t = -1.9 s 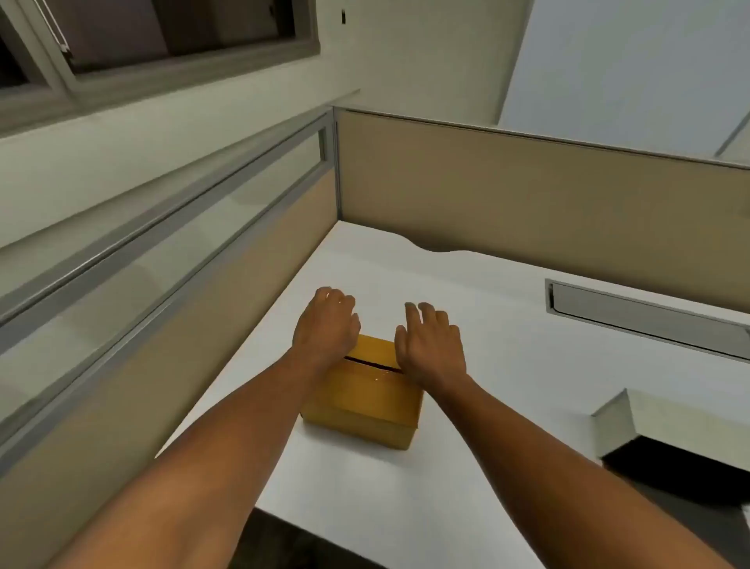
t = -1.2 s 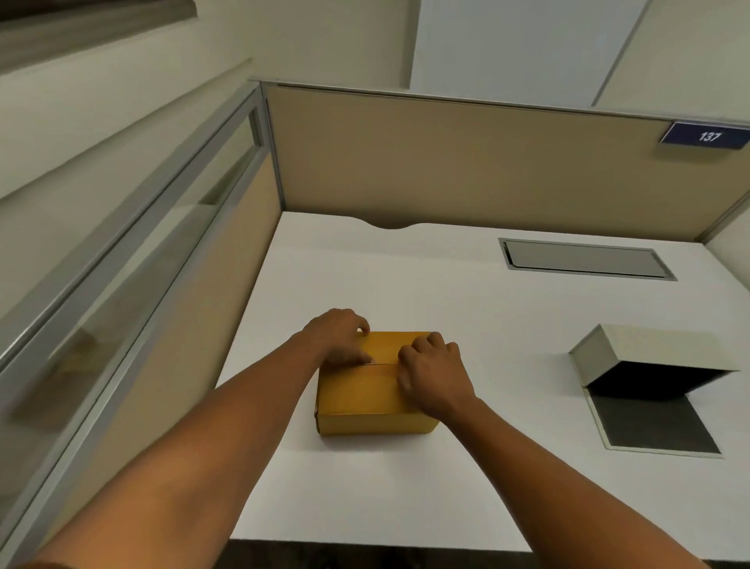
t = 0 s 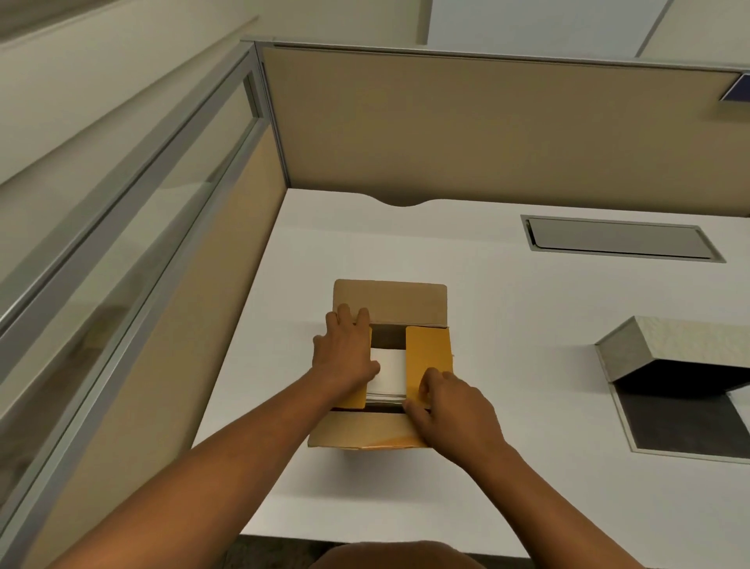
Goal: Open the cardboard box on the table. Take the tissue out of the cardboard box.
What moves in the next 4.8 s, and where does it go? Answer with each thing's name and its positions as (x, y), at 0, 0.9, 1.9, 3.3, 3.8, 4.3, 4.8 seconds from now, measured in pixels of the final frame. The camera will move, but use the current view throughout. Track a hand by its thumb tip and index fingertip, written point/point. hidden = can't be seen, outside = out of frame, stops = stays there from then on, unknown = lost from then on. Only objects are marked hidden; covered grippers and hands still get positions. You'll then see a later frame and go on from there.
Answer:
stack of white tissues: (388, 373) (388, 373) (395, 377) (391, 375) (395, 372) (387, 362) (387, 349)
left hand: (379, 362)/(363, 312) (369, 352)/(373, 335) (391, 392)/(385, 358) (376, 400)/(377, 354) (384, 394)/(382, 352) (369, 380)/(373, 332) (347, 322)/(341, 294)
right hand: (401, 395)/(421, 389) (494, 384)/(488, 380) (496, 377)/(491, 376) (410, 390)/(397, 349) (415, 386)/(399, 340) (411, 373)/(396, 324) (423, 351)/(421, 297)

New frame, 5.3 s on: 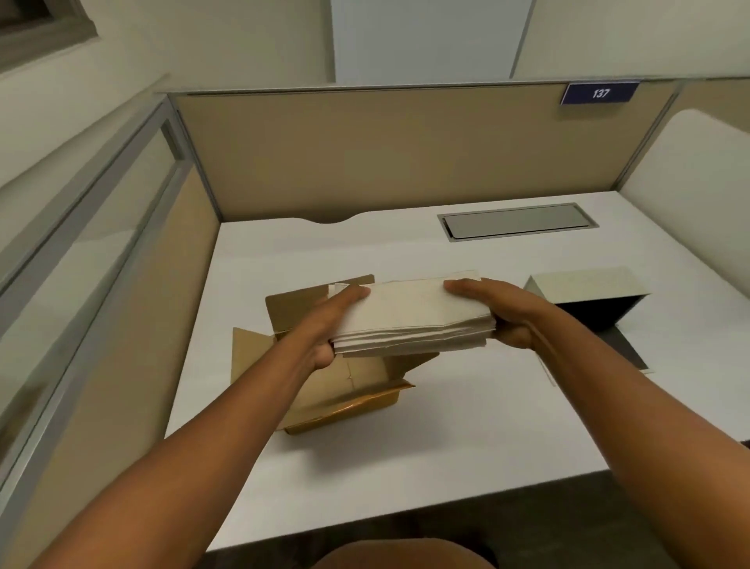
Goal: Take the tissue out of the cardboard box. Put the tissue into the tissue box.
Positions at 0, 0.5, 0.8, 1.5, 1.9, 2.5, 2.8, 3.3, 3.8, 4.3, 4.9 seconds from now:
stack of white tissues: (410, 314) (507, 330) (560, 337) (571, 326) (580, 331) (576, 319) (582, 318) (583, 320) (572, 323) (570, 324) (563, 319)
patterned cream tissue box: (589, 303) (589, 303) (589, 303) (589, 303) (589, 303) (589, 303) (589, 303) (589, 303) (589, 303) (589, 303) (564, 288)
left hand: (367, 292)/(362, 303) (480, 305)/(464, 316) (541, 313)/(520, 323) (532, 312)/(528, 320) (534, 327)/(539, 335) (538, 311)/(533, 310) (575, 327)/(565, 316) (569, 347)/(568, 316) (543, 354)/(557, 311) (539, 350)/(554, 316) (562, 358)/(573, 331)
right hand: (443, 285)/(441, 291) (548, 301)/(538, 312) (592, 313)/(580, 321) (608, 310)/(602, 323) (612, 309)/(606, 324) (603, 302)/(598, 314) (606, 299)/(599, 315) (607, 335)/(606, 311) (602, 346)/(591, 315) (600, 342)/(590, 313) (603, 294)/(591, 278)

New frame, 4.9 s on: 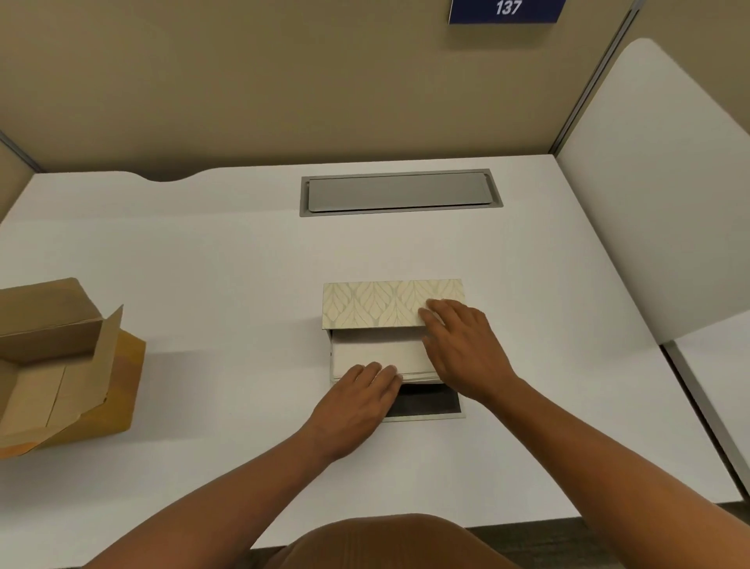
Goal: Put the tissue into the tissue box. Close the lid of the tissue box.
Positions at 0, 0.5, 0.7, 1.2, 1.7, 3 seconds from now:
stack of white tissues: (387, 357) (387, 364) (401, 375) (397, 385) hidden hidden
patterned cream tissue box: (394, 317) (395, 325) (397, 339) (391, 350) (394, 362) (398, 375)
left hand: (368, 407)/(390, 375) (365, 424)/(387, 379) (367, 415)/(390, 378) (373, 436)/(382, 389) (312, 405)/(315, 402) (349, 395)/(347, 381)
right hand: (431, 336)/(428, 309) (442, 368)/(431, 333) (442, 390)/(432, 353) (430, 371)/(436, 322) (425, 386)/(440, 354) (456, 384)/(452, 380)

